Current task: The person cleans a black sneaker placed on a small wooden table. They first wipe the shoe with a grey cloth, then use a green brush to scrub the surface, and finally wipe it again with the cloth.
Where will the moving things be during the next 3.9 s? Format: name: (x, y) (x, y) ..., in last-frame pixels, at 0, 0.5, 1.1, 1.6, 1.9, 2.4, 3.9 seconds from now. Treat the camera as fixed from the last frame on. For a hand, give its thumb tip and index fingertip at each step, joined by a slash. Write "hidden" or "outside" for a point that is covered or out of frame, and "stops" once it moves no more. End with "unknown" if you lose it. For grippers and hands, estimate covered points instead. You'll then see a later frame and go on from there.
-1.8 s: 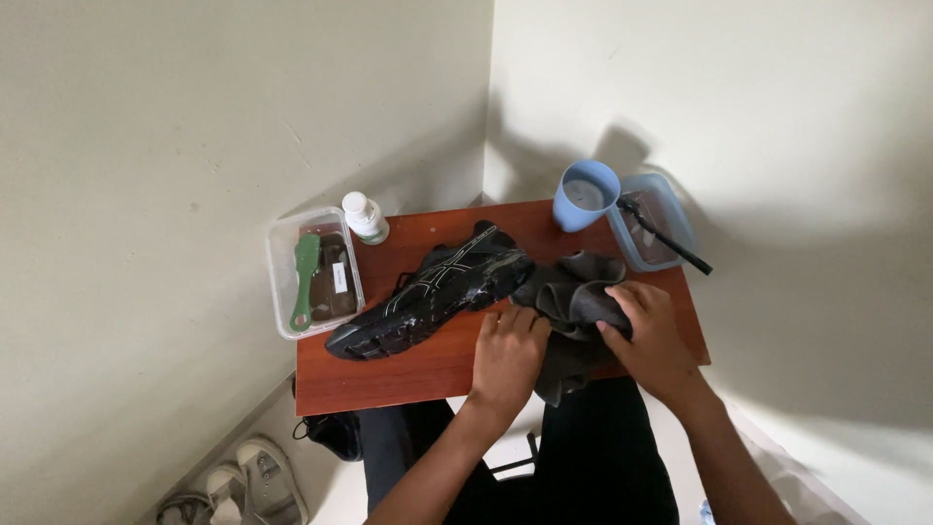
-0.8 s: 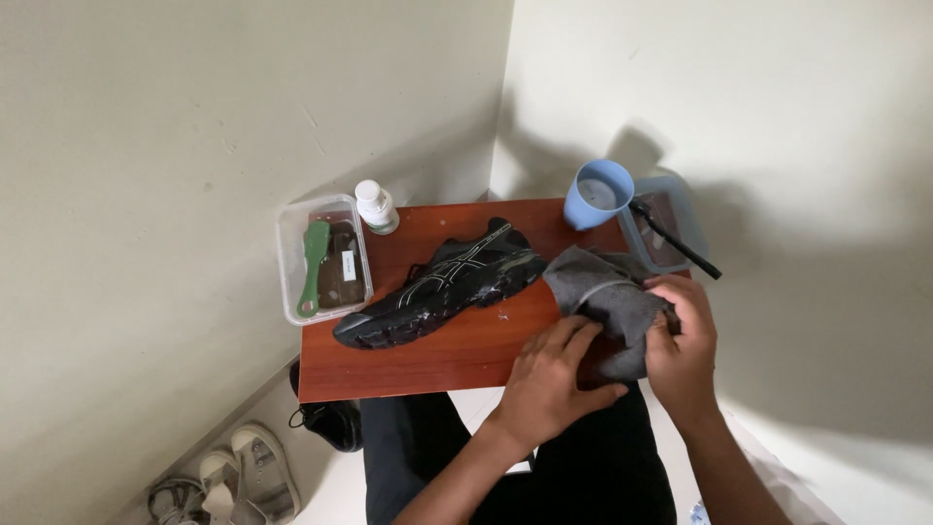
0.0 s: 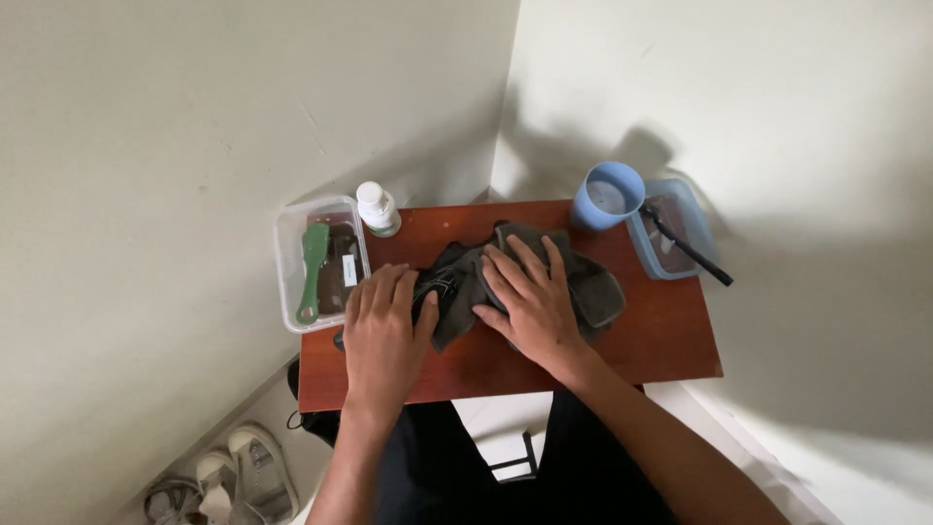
black sneaker with white stripes: (440, 292) (442, 283) (443, 282) (443, 294) (442, 295) (481, 288) (454, 294)
grey cloth: (532, 281) (535, 284) (558, 279) (566, 283) (570, 289) (582, 306) (573, 323)
left hand: (435, 290)/(417, 277) (439, 290)/(424, 279) (440, 292)/(429, 278) (508, 308)/(492, 239) (504, 311)/(507, 240) (509, 332)/(493, 246) (436, 358)/(426, 285)
right hand: (472, 303)/(483, 260) (555, 260)/(561, 253) (516, 295)/(519, 263) (538, 289)/(542, 260) (552, 292)/(554, 252) (581, 301)/(588, 253) (580, 299)/(580, 265)

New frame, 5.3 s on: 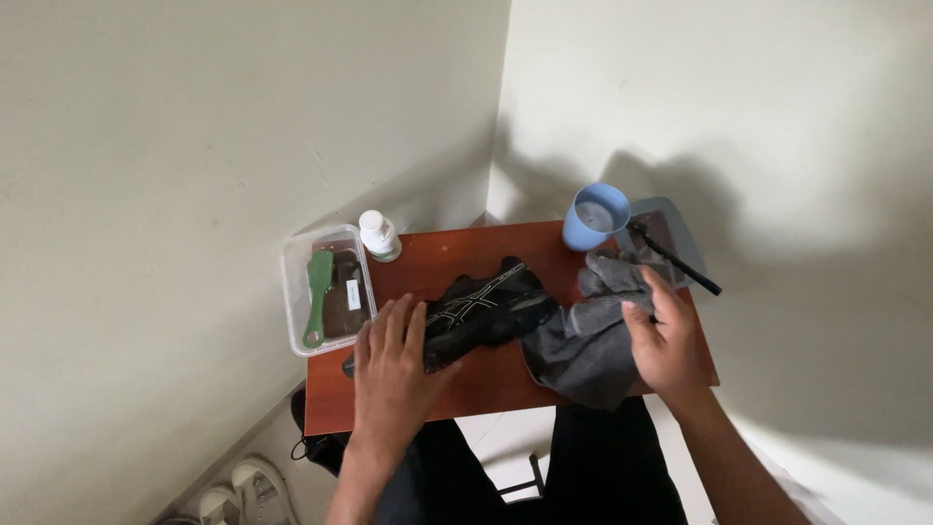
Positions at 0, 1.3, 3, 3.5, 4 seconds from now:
black sneaker with white stripes: (456, 319) (429, 346) hidden hidden (409, 394)
grey cloth: (590, 335) (532, 344) (522, 343) (508, 346) (517, 347)
left hand: (459, 364)/(426, 305) (447, 388)/(376, 332) unknown
right hand: (624, 304)/(630, 272) (555, 328)/(534, 301) (528, 372)/(496, 341) (525, 380)/(465, 353) (533, 362)/(484, 344)

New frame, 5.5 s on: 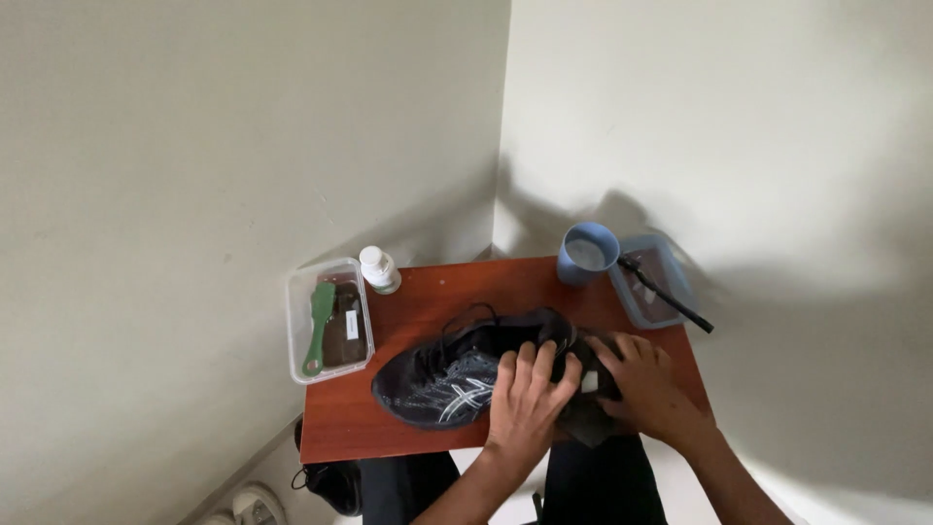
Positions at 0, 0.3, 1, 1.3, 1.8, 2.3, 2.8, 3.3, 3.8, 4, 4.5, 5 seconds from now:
black sneaker with white stripes: (469, 372) (469, 362) (464, 361) (464, 361) (464, 361) (468, 354) (478, 353) stops
grey cloth: (595, 386) (615, 389) (625, 387) (632, 389) stops
black toothbrush: (665, 295) (665, 295) (665, 295) (656, 289) (670, 277) (510, 291) (335, 333) (342, 335) (337, 331) (329, 332) stops
green scrub brush: (319, 325) (319, 325) (319, 325) (319, 325) (319, 325) (319, 325) (319, 325) (331, 314) (289, 335) (290, 333) (403, 297) (672, 277)
left hand: (579, 427)/(574, 353) (545, 360)/(570, 338) (548, 362)/(562, 344) (588, 370)/(591, 350) (598, 386)/(599, 358) (442, 376)/(425, 354) (324, 361)/(306, 353) (334, 345)/(314, 354) (295, 377)/(292, 392) (297, 376)/(299, 392) (436, 368)/(420, 357) (638, 363)/(634, 343)
right hand: (603, 398)/(590, 339) (648, 393)/(619, 355) (658, 371)/(647, 337) (669, 305)/(670, 287) (686, 297)/(681, 286) (528, 332)/(527, 296) (333, 366)/(343, 327) (337, 370)/(351, 348) (327, 356)/(341, 325) (324, 346)/(340, 324) (410, 322)/(405, 331) (677, 295)/(676, 282)

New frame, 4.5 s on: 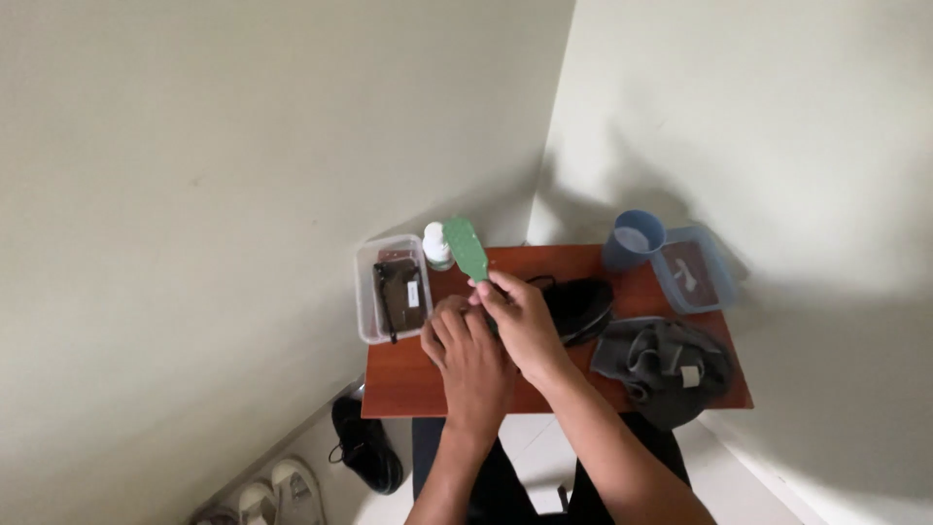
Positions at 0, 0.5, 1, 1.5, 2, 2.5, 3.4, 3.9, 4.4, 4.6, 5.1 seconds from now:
black sneaker with white stripes: (554, 314) (554, 314) (554, 314) (554, 314) (554, 314) (525, 330) (555, 317) (543, 315) (535, 318) (533, 316) (525, 308)
green scrub brush: (474, 265) (712, 269) (679, 272) (670, 270) (719, 266) (730, 267) (722, 277) (732, 276) (629, 327) (535, 338) (518, 347)
left hand: (499, 331)/(485, 320) (683, 341)/(679, 323) (693, 318)/(698, 300) (690, 320)/(696, 298) (700, 325)/(701, 304) (617, 324)/(597, 308) (558, 384)/(546, 392) (563, 398)/(517, 359) (488, 366)/(461, 341) (491, 368)/(473, 347) (529, 374)/(470, 328)
right hand: (479, 287)/(472, 297) (719, 285)/(717, 275) (698, 298)/(690, 269) (686, 292)/(678, 276) (732, 280)/(723, 271) (735, 280)/(726, 271) (737, 294)/(725, 291) (738, 297)/(733, 291) (645, 332)/(637, 332) (540, 341)/(563, 343) (514, 339)/(547, 349)

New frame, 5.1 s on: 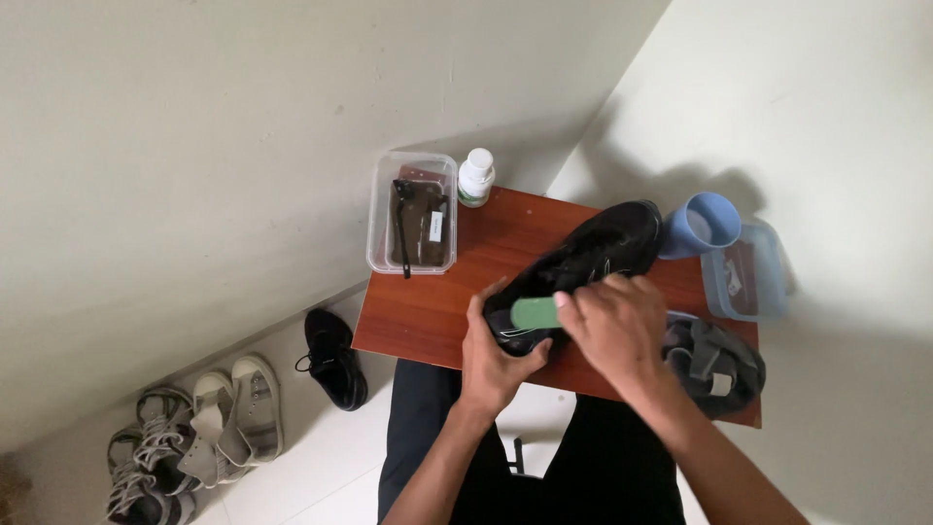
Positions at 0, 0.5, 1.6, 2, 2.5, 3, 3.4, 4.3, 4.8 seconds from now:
black sneaker with white stripes: (574, 273) (571, 271) (569, 266) (567, 266) (562, 268) (559, 268) (566, 260) (570, 287) (561, 302)
green scrub brush: (548, 312) (542, 310) (547, 305) (548, 287) (548, 283) (547, 283) (502, 319) (548, 301) (548, 310)
left hand: (555, 345)/(496, 278) (548, 334)/(490, 273) (558, 354)/(483, 284) (527, 349)/(478, 283) (528, 346)/(466, 291) (533, 346)/(462, 305) (537, 344)/(465, 320) (518, 349)/(487, 315) (508, 361)/(485, 338)
right hand: (548, 303)/(579, 320) (559, 294)/(588, 308) (555, 286)/(580, 314) (556, 275)/(583, 297) (551, 273)/(582, 289) (551, 275)/(580, 295) (524, 291)/(554, 306) (558, 288)/(584, 310) (555, 305)/(579, 331)

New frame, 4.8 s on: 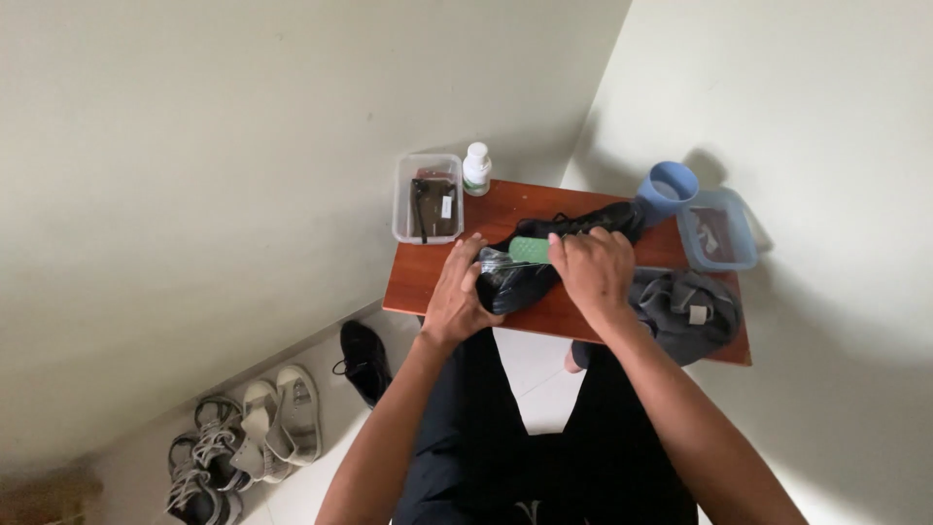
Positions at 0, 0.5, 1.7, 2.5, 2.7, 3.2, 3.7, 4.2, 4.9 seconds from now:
green scrub brush: (539, 251) (522, 272) (521, 266) (496, 285) (520, 262) (526, 274) (509, 272) (545, 250) (550, 256)
left hand: (513, 303)/(488, 267) (512, 306)/(492, 272) (516, 310)/(476, 264) (520, 321)/(482, 253) (520, 321)/(479, 253) (518, 318)/(480, 275) (515, 318)/(482, 292) (513, 319)/(479, 293) (510, 320)/(484, 300)
right hand: (544, 244)/(568, 269) (535, 260)/(558, 278) (525, 265)/(550, 272) (509, 259)/(533, 270) (528, 250)/(557, 265) (543, 252)/(570, 271) (525, 254)/(548, 276) (550, 241)/(574, 264) (552, 247)/(577, 268)

